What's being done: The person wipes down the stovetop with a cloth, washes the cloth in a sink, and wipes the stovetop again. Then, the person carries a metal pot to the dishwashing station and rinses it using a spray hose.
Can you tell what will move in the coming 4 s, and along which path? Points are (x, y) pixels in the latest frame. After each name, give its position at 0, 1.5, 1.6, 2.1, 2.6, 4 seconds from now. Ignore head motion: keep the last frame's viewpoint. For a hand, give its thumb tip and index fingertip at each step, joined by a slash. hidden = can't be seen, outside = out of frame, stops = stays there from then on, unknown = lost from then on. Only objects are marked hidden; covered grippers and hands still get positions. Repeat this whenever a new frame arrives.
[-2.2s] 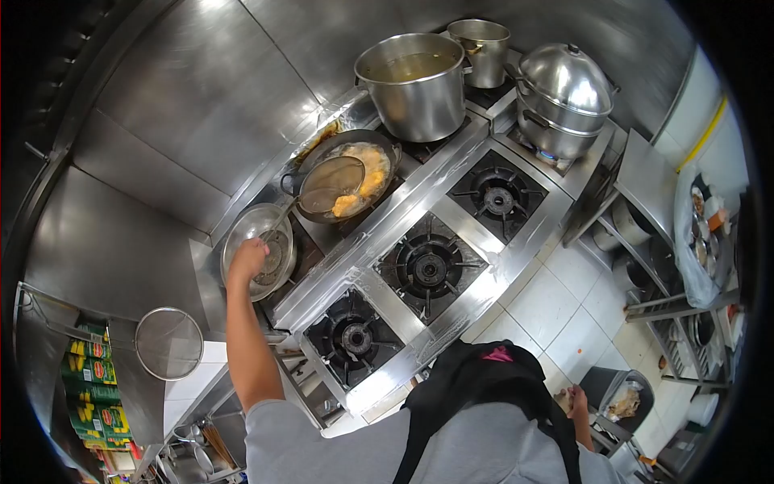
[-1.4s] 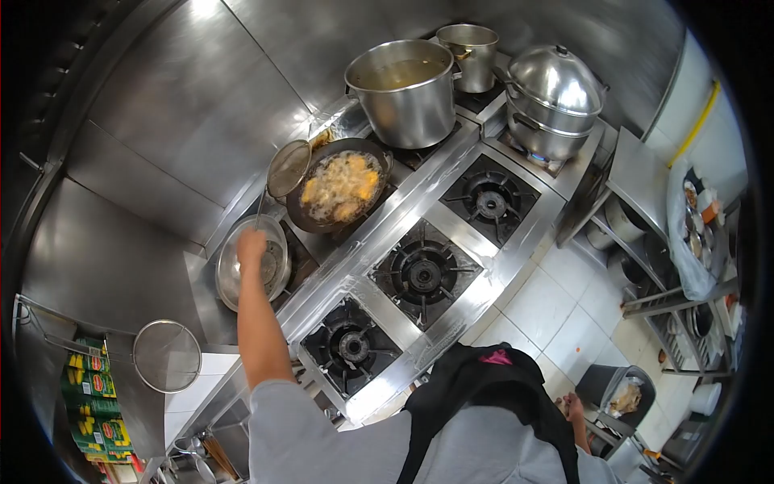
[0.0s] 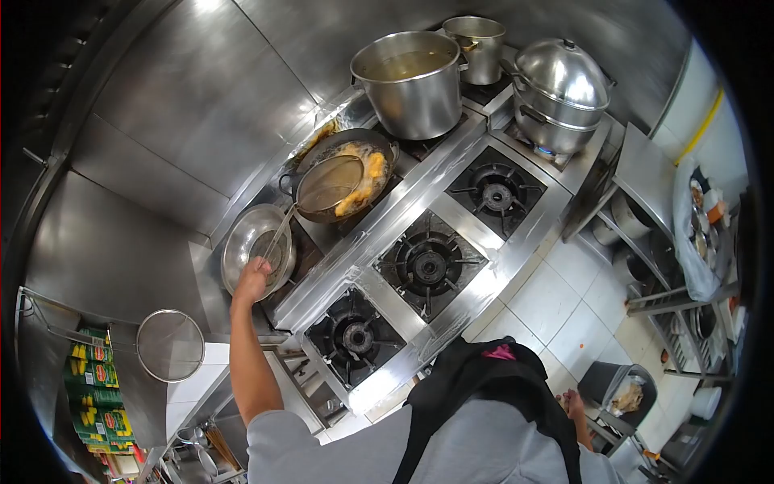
long-handled wire mesh skimmer: (328, 184) (261, 258) stops
tan cleaning cloth: (561, 401) (550, 350) (546, 334) (631, 368) (675, 417) (602, 295)
left hand: (265, 261)/(264, 265) (356, 303)/(374, 289) (458, 325)/(461, 300) (638, 349)/(637, 341) (676, 386)/(680, 378) (599, 285)/(607, 277)
right hand: (570, 385)/(565, 390) (562, 334)/(561, 334) (567, 328)/(566, 325) (658, 357)/(659, 344) (687, 397)/(686, 395) (630, 314)/(630, 296)

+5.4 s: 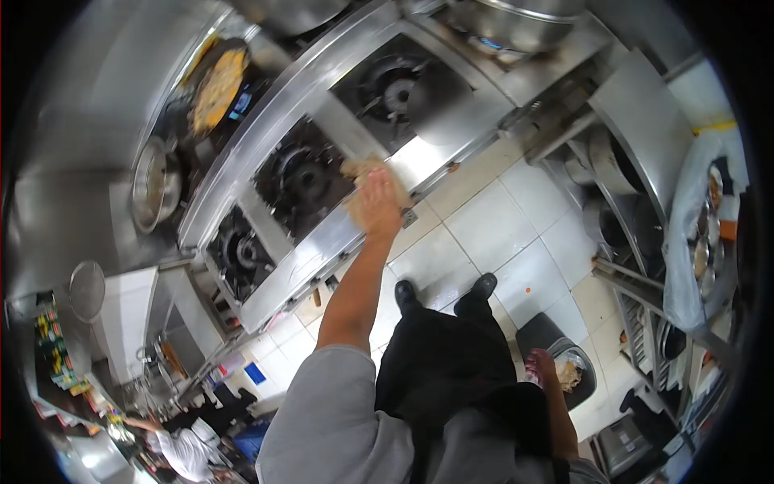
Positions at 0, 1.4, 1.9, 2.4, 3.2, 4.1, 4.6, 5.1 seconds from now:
tan cleaning cloth: (373, 189) (330, 264) (277, 264) (233, 299) (213, 275) (211, 247) (182, 226) (197, 240)
left hand: (396, 204)/(383, 169) (318, 256)/(324, 250) (288, 275)/(275, 261) (235, 301)/(225, 295) (217, 283)/(217, 276) (214, 237)/(211, 238) (181, 236)/(178, 233) (195, 238)/(193, 238)
right hand: (534, 350)/(531, 348) (473, 361)/(475, 358) (497, 329)/(499, 328) (423, 305)/(428, 307) (390, 290)/(397, 291) (396, 301)/(400, 302) (396, 288)/(401, 291) (385, 276)/(393, 277)

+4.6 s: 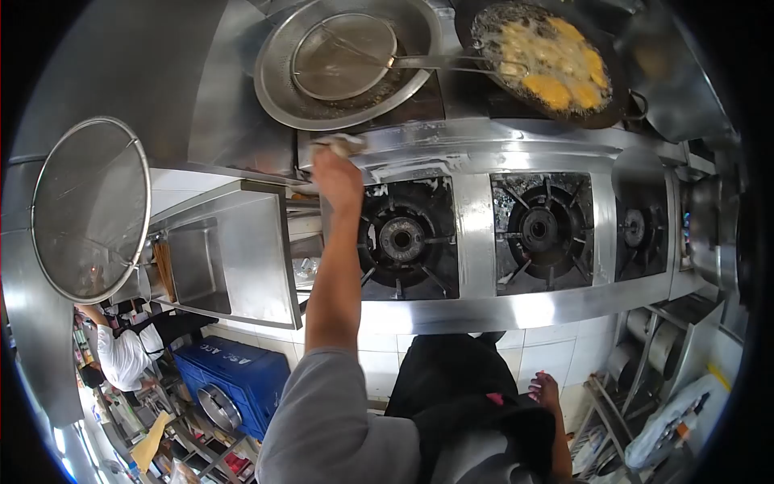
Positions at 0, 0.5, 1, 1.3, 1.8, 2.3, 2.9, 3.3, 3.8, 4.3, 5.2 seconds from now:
tan cleaning cloth: (339, 146) (340, 176) (337, 179) (453, 170) (355, 148) (357, 171) (512, 167) (448, 171) (382, 211) (460, 172) (482, 262)
left hand: (327, 160)/(323, 151) (339, 172)/(334, 169) (334, 178)/(327, 175) (458, 168)/(455, 158) (377, 152)/(359, 136) (368, 170)/(356, 161) (505, 167)/(504, 159) (458, 168)/(450, 158) (373, 199)/(368, 190) (464, 185)/(475, 167) (465, 264)/(474, 249)
right hand: (540, 372)/(537, 372) (548, 364)/(546, 364) (539, 381)/(537, 379) (533, 376)/(529, 376) (542, 394)/(539, 392) (560, 380)/(556, 379) (596, 361)/(592, 360) (579, 381)/(575, 380) (582, 364)/(578, 364) (573, 351)/(570, 352) (584, 363)/(579, 364)

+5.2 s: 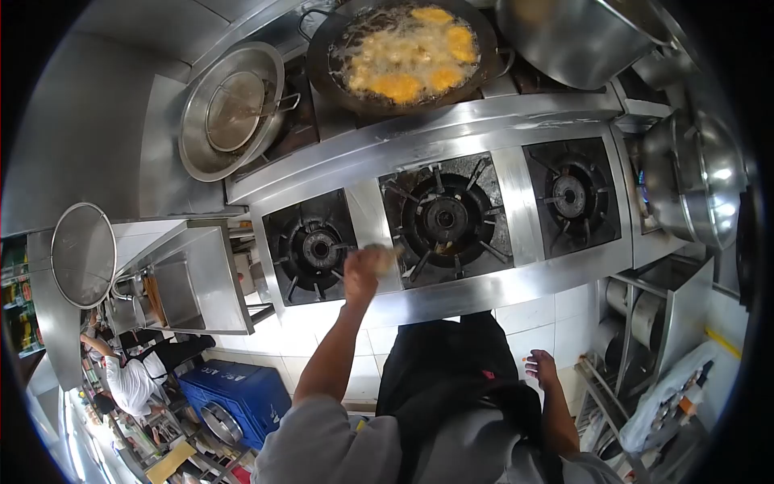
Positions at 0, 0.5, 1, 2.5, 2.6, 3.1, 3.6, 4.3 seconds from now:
tan cleaning cloth: (380, 259) (385, 248) (379, 232) (345, 307) (378, 305) (612, 276) (316, 154) (363, 176)
left hand: (363, 264)/(368, 249) (383, 249)/(389, 234) (373, 221)/(380, 218) (375, 305)/(356, 298) (409, 301)/(390, 294) (607, 286)/(619, 279) (341, 154)/(331, 142) (363, 163)/(359, 160)
right hand: (535, 349)/(531, 350) (549, 341)/(546, 340) (574, 340)/(572, 335) (560, 380)/(557, 379) (570, 380)/(567, 378) (594, 391)/(592, 386) (574, 367)/(570, 366) (580, 346)/(575, 346)

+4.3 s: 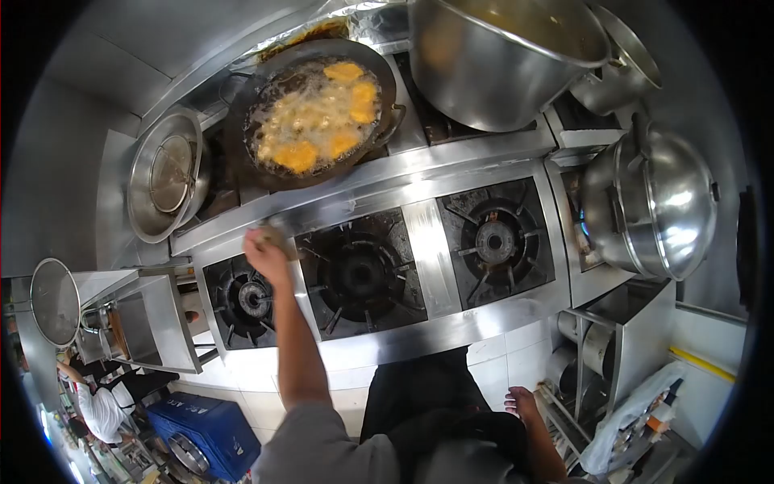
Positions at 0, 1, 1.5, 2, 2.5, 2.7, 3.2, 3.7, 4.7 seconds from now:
tan cleaning cloth: (273, 241) (345, 228) (497, 187) (469, 157) (580, 157) (559, 155) (397, 205) (564, 213) (447, 221)
left hand: (273, 229)/(270, 225) (344, 227)/(346, 218) (480, 183)/(482, 166) (485, 169)/(483, 142) (574, 161)/(588, 151) (557, 176)/(566, 173) (406, 203)/(399, 194) (558, 222)/(571, 221) (435, 246)/(448, 222)
right hand: (513, 387)/(510, 387) (525, 401)/(521, 400) (533, 395)/(529, 393) (517, 409)/(513, 407) (511, 409)/(507, 407) (493, 421)/(490, 420) (506, 409)/(502, 407) (514, 408)/(511, 406) (514, 413)/(510, 412)

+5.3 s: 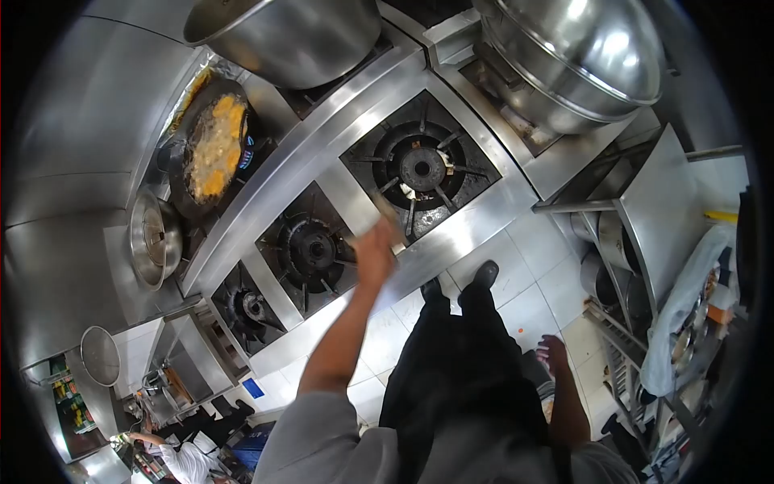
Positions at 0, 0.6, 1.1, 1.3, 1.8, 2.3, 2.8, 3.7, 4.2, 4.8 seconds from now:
tan cleaning cloth: (382, 226) (364, 198) (385, 284) (535, 189) (303, 213) (454, 73) (301, 133) (261, 226) (236, 229) (200, 287)
left hand: (383, 237)/(385, 220) (375, 215)/(365, 193) (410, 276)/(387, 267) (550, 201)/(544, 179) (311, 219)/(299, 218) (445, 71)/(449, 58) (311, 144)/(308, 131) (261, 232)/(265, 219) (248, 244)/(249, 237) (201, 285)/(200, 285)
right hand: (546, 336)/(542, 335) (528, 366)/(525, 366) (566, 345)/(562, 341) (575, 358)/(572, 355) (577, 365)/(575, 362) (564, 324)/(560, 323) (533, 350)/(531, 349) (493, 400)/(493, 396) (404, 441)/(403, 444) (389, 450)/(390, 449)

